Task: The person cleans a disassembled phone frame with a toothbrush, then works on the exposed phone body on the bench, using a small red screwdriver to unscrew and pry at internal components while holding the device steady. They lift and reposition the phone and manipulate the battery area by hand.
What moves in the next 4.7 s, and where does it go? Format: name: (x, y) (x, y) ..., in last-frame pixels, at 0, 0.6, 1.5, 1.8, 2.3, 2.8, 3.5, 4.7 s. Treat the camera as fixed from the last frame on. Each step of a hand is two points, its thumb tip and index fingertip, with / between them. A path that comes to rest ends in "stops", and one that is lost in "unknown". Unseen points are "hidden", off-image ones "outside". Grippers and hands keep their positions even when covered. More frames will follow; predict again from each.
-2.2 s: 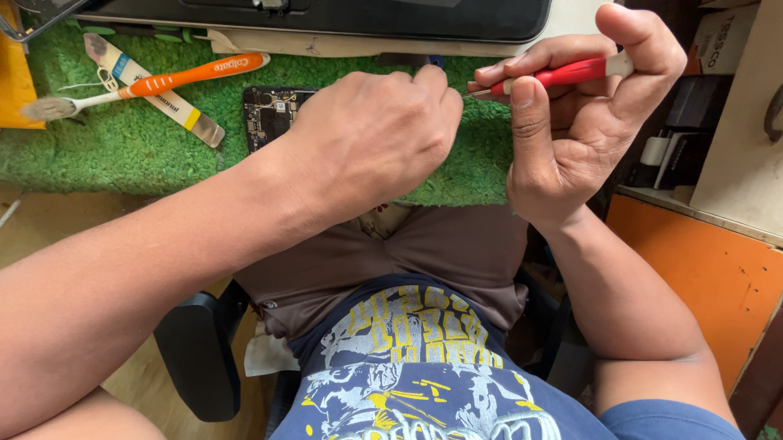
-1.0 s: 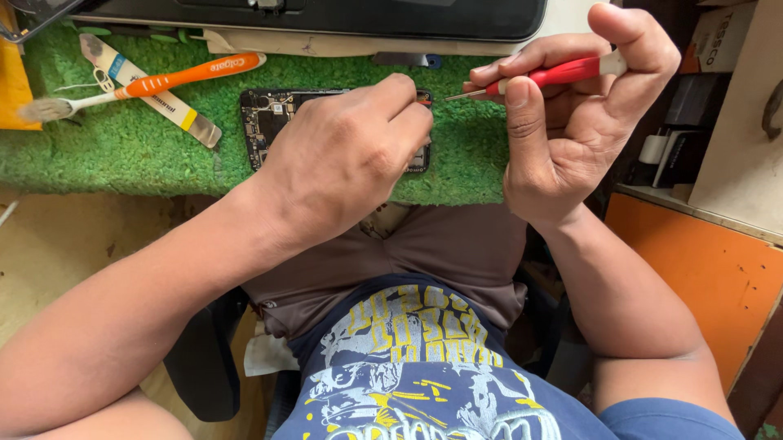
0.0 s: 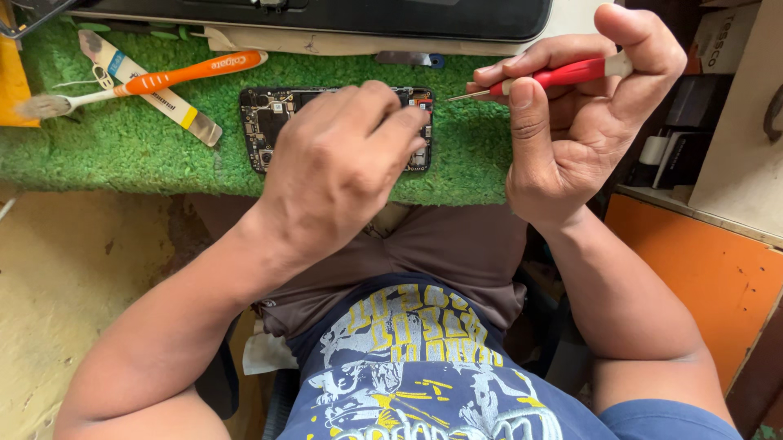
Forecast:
red and white precision screwdriver: (553, 77) (524, 80) (527, 75) (524, 78) (570, 69) (568, 73) (537, 152) (512, 219)
left hand: (412, 144)/(411, 121) (399, 169)/(383, 115) (424, 161)/(410, 110) (422, 161)/(402, 115) (429, 148)/(426, 127) (413, 135)/(408, 123) (412, 134)/(404, 116) (412, 132)/(394, 119)
right hand: (513, 78)/(600, 37) (482, 92)/(556, 32) (488, 84)/(564, 27) (488, 95)/(559, 29) (534, 75)/(619, 26) (534, 80)/(635, 19) (494, 162)/(541, 125) (475, 183)/(473, 185)

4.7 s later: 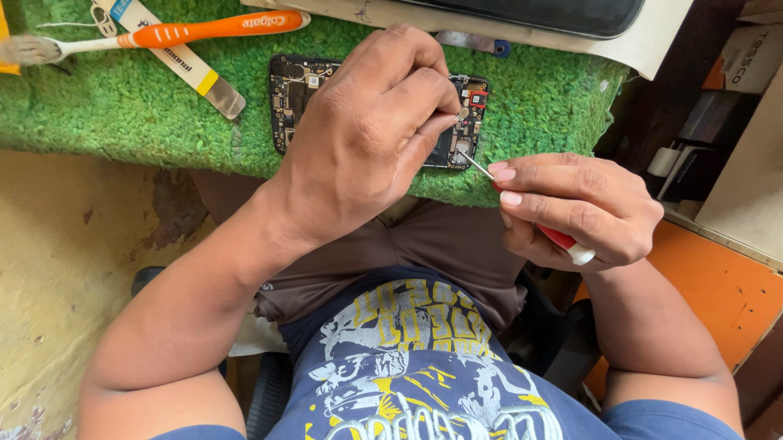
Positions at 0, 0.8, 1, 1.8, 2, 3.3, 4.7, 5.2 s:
red and white precision screwdriver: (544, 226) (580, 199) (581, 196) (578, 194) (581, 200) (620, 192) (548, 180) (566, 158)
left hand: (449, 123)/(436, 107) (446, 120)/(447, 97) (435, 130)/(428, 117) (441, 143)/(425, 129) (445, 146)/(418, 125) (439, 154)/(415, 143) (436, 134)/(417, 134) (432, 165)/(427, 162)
right hand: (505, 183)/(507, 186) (564, 193)/(568, 170) (561, 185)/(569, 164) (553, 182)/(560, 162) (555, 192)/(562, 171) (599, 183)/(602, 156) (513, 170)/(519, 157) (535, 150)/(537, 136)

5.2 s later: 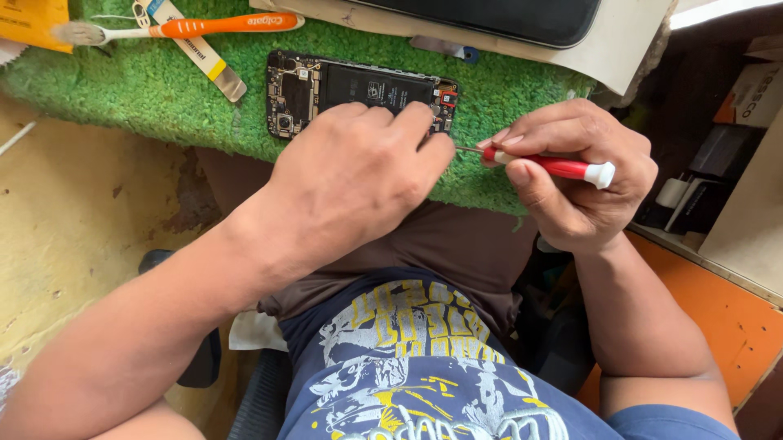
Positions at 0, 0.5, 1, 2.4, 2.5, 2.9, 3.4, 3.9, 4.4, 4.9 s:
red and white precision screwdriver: (541, 164) (550, 159) (561, 148) (518, 112) (516, 112) (518, 121) (579, 129) (621, 154) (595, 165) (568, 166)
left hand: (418, 164)/(414, 161) (431, 163)/(419, 159) (435, 156)/(419, 149) (390, 168)/(410, 150) (392, 168)/(415, 151) (395, 165)/(416, 150) (429, 167)/(445, 122) (428, 168)/(431, 151) (443, 150)/(431, 132) (448, 143)/(427, 135)
right hand: (512, 155)/(515, 142) (522, 148)/(526, 135) (543, 139)/(543, 126) (511, 110)/(546, 85) (510, 105)/(545, 78) (523, 104)/(557, 90) (567, 131)/(639, 84) (591, 153)/(693, 136) (564, 163)/(661, 147) (535, 163)/(623, 138)

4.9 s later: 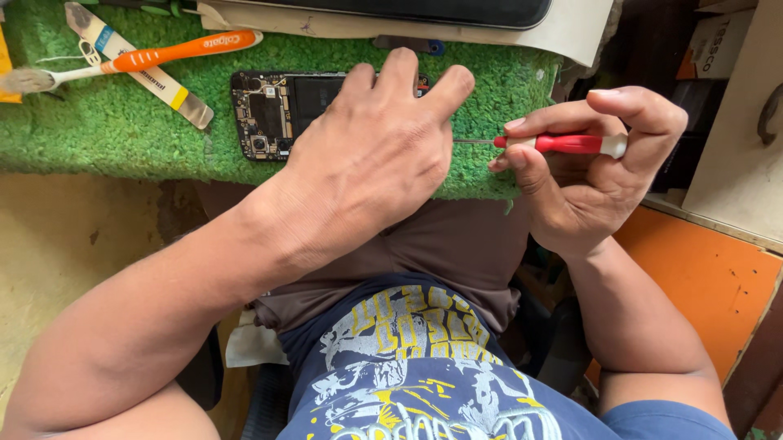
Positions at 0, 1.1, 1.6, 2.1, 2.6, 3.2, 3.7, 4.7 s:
red and white precision screwdriver: (548, 144) (521, 142) (515, 143) (515, 143) (536, 138) (538, 127) (529, 98) (419, 85)
left hand: (426, 139)/(404, 134) (405, 150)/(415, 114) (414, 154)/(420, 80) (417, 142)/(406, 115) (420, 155)/(398, 121) (419, 163)/(395, 130) (414, 171)/(398, 149) (394, 160)/(383, 124)
right hand: (515, 146)/(597, 109) (487, 152)/(556, 99) (496, 152)/(558, 113) (501, 155)/(566, 120) (523, 147)/(595, 120) (527, 143)/(603, 114) (529, 121)/(588, 100) (451, 55)/(456, 45)

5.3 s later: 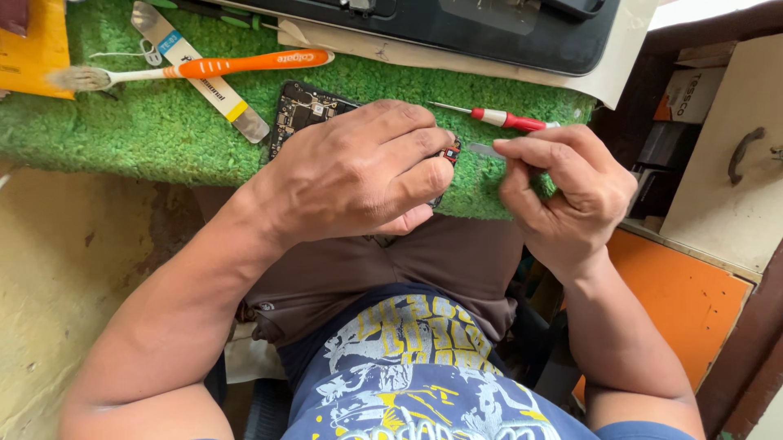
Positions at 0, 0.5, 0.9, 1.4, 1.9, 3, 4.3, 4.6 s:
small metal pry blade with blue end: (493, 152) (476, 144) (472, 138) (473, 139) (467, 136) (468, 135) (472, 144) (468, 144)
left hand: (424, 201)/(435, 163) (425, 201)/(436, 165) (426, 198)/(436, 166) (428, 200)/(432, 172) (434, 196)/(428, 178) (424, 219)/(441, 163) (426, 210)/(440, 149) (425, 209)/(439, 149)
right hand: (512, 156)/(506, 144) (496, 154)/(491, 138) (497, 138)/(488, 131) (505, 143)/(478, 129) (505, 140)/(471, 125) (486, 120)/(470, 120) (486, 152)/(482, 133) (488, 147)/(479, 133)

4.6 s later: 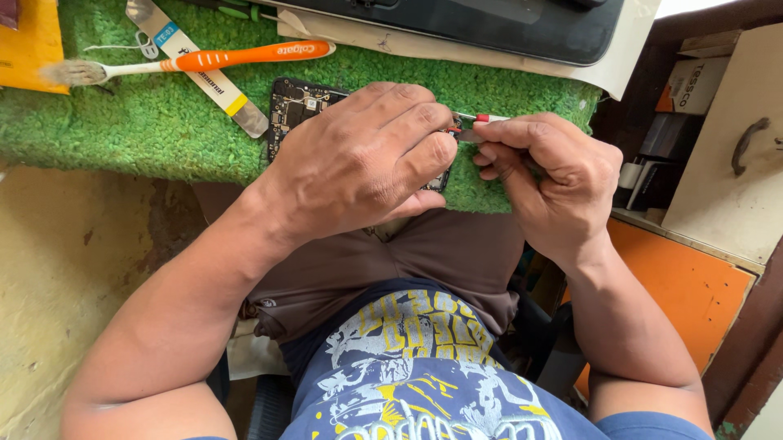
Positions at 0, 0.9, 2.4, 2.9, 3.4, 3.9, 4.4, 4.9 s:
small metal pry blade with blue end: (471, 137) (473, 137) (468, 151) (467, 148) (466, 145) (465, 142) (467, 151) (463, 170)
right hand: (491, 140)/(482, 125) (494, 140)/(485, 129) (504, 157)/(480, 145) (497, 161)/(470, 137) (504, 158)/(476, 140) (490, 147)/(481, 143) (498, 154)/(482, 146) (494, 174)/(479, 169)

